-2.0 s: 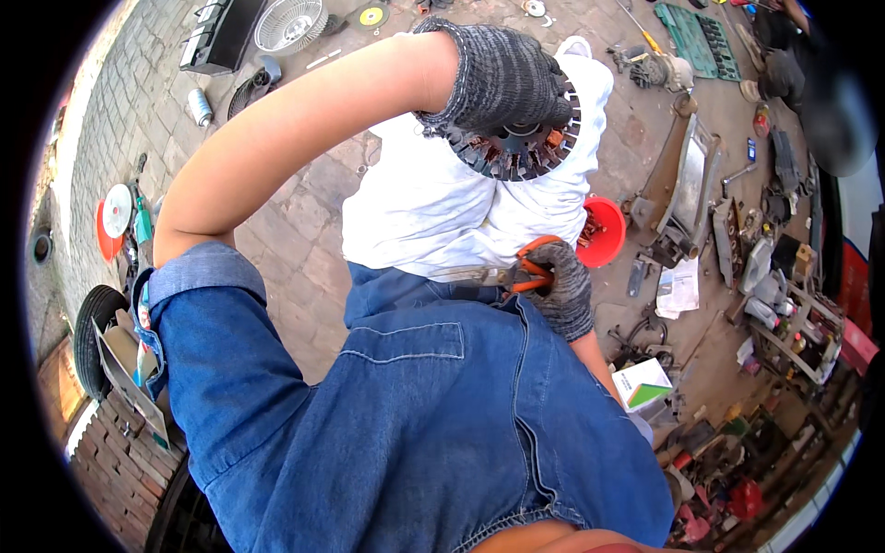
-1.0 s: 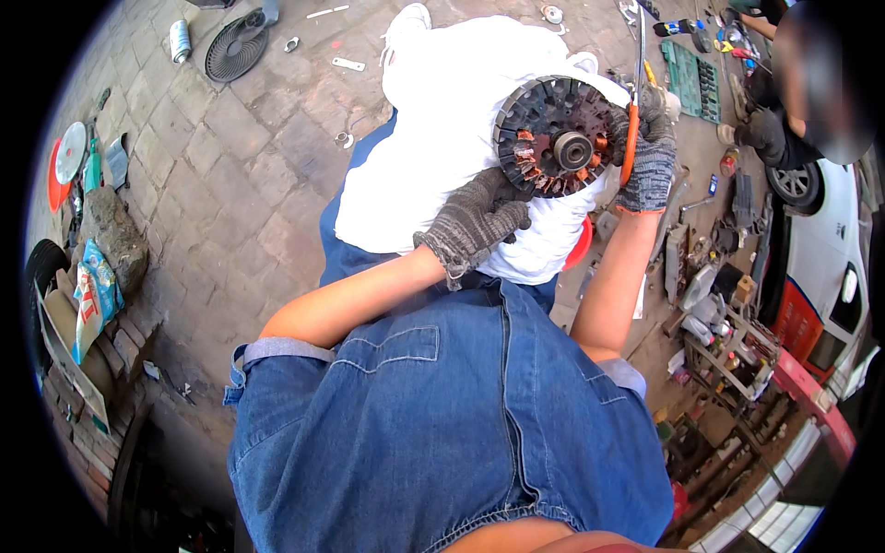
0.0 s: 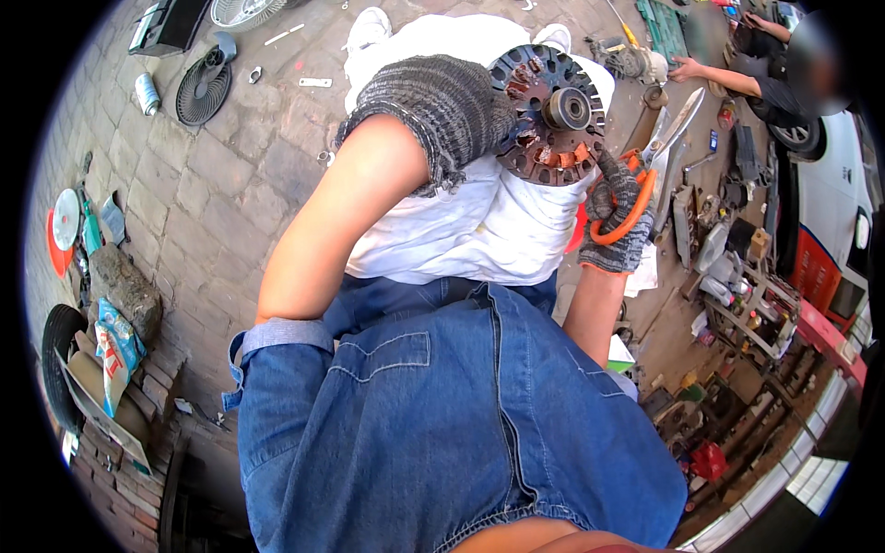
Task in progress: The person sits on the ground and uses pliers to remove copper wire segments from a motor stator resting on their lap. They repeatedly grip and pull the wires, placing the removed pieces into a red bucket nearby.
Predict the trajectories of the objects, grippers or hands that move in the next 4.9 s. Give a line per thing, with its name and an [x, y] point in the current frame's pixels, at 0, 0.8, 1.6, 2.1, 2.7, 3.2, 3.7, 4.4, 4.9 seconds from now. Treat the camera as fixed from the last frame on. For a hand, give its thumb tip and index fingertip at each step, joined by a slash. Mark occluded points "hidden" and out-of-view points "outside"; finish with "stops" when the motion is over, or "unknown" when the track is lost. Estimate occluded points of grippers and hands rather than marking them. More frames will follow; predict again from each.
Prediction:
round motor stator with copper windings: [548, 113] [550, 107] [550, 112] [551, 116] [557, 118] [554, 116] [530, 121] [527, 98] [527, 117]
orange-handled scissors: [644, 162] [633, 124] [574, 259] [584, 254] [566, 261] [554, 255] [530, 259] [577, 235] [585, 230]
left hand: [506, 114]/[470, 96] [599, 101]/[566, 72] [599, 90]/[561, 73] [600, 99]/[565, 81] [587, 131]/[570, 96] [603, 80]/[600, 51] [571, 85]/[583, 84] [567, 58]/[566, 54] [571, 79]/[569, 61]
right hand: [612, 160]/[605, 152] [607, 130]/[615, 123] [579, 279]/[542, 268] [583, 268]/[560, 286] [539, 278]/[540, 259] [534, 268]/[536, 281] [513, 268]/[519, 271] [562, 253]/[571, 252] [570, 246]/[580, 244]

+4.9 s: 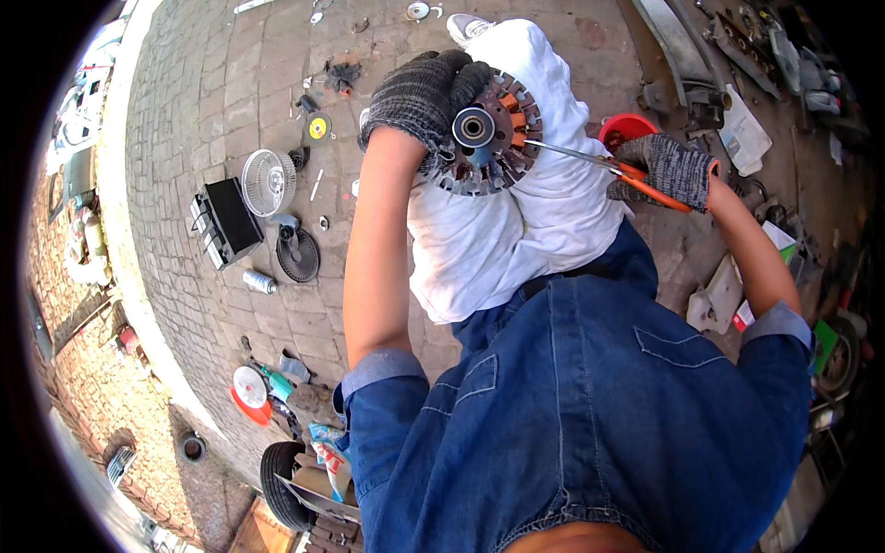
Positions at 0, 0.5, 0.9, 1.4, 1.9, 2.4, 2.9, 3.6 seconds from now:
round motor stator with copper windings: [478, 131] [488, 133] [483, 143] [467, 129] [480, 139] [503, 131] [514, 127] [522, 123]
orange-handled scissors: [618, 169] [627, 171] [612, 192] [593, 171] [612, 188] [635, 181] [659, 182] [658, 192]
left hand: [470, 74]/[461, 58] [467, 74]/[445, 59] [454, 94]/[462, 54] [451, 68]/[454, 49] [465, 61]/[450, 61] [482, 51]/[471, 69] [486, 44]/[482, 62] [497, 44]/[491, 53]
right hand: [611, 197]/[628, 183] [616, 199]/[645, 188] [602, 205]/[614, 194] [591, 185]/[593, 161] [605, 218]/[617, 187] [621, 208]/[641, 197] [655, 208]/[660, 193] [642, 220]/[660, 210]

